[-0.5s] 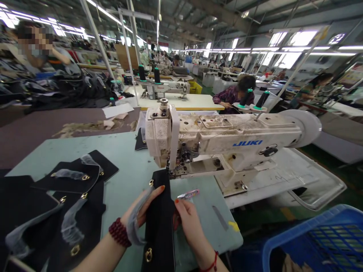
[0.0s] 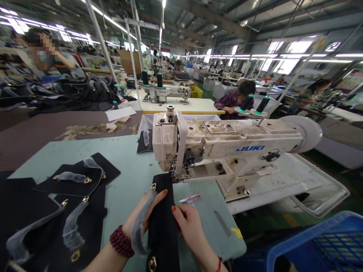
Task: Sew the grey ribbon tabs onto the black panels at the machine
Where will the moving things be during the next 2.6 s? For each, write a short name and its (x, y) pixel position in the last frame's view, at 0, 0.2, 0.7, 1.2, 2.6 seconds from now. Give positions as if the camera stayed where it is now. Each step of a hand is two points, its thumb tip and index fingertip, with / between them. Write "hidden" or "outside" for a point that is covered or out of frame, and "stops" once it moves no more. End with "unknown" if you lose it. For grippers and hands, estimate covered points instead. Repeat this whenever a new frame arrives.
black panel with grey wrapped handle: (163, 225) (163, 224) (163, 220) (165, 215) (159, 195)
right hand: (173, 206)/(175, 221) (173, 205)/(175, 221) (172, 201)/(176, 217) (172, 193)/(176, 209) (172, 180)/(174, 192)

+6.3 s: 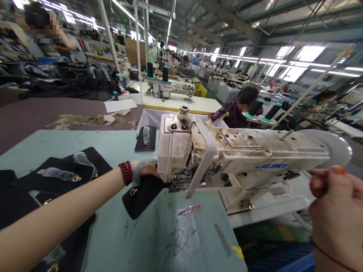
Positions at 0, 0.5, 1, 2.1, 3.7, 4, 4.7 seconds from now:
black panel with grey wrapped handle: (149, 185) (156, 202) (155, 201) (155, 198) (163, 205) (163, 204) (159, 198)
left hand: (164, 179)/(177, 165) (164, 184)/(166, 176) (165, 188)/(169, 176) (165, 184)/(168, 171) unknown
right hand: (332, 177)/(318, 177) (171, 199)/(166, 211) (166, 197)/(169, 212) unknown

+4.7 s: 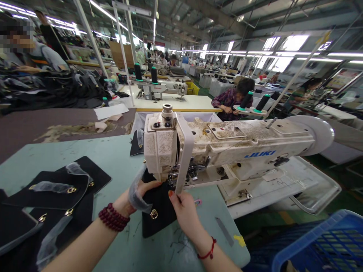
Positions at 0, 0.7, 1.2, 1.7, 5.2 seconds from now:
black panel with grey wrapped handle: (157, 198) (155, 193) (145, 184) (152, 192) hidden
left hand: (163, 180)/(165, 168) (164, 183)/(166, 173) (135, 192)/(139, 184) unknown
right hand: (171, 191)/(175, 205) (169, 194)/(167, 207) (166, 208)/(161, 216) (166, 215)/(166, 224) unknown

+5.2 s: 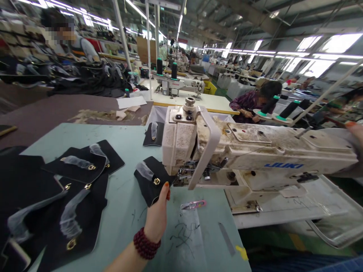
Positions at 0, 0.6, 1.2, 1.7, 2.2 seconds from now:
black panel with grey wrapped handle: hidden (153, 180) (134, 192) (132, 200) (134, 194)

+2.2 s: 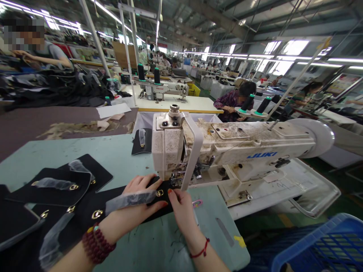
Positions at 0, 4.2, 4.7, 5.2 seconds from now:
left hand: (164, 199)/(163, 184) (151, 183)/(154, 180) (165, 187)/(167, 181) unknown
right hand: (170, 189)/(170, 201) (321, 149)/(303, 153) (321, 144)/(310, 147) (209, 191)/(204, 191)

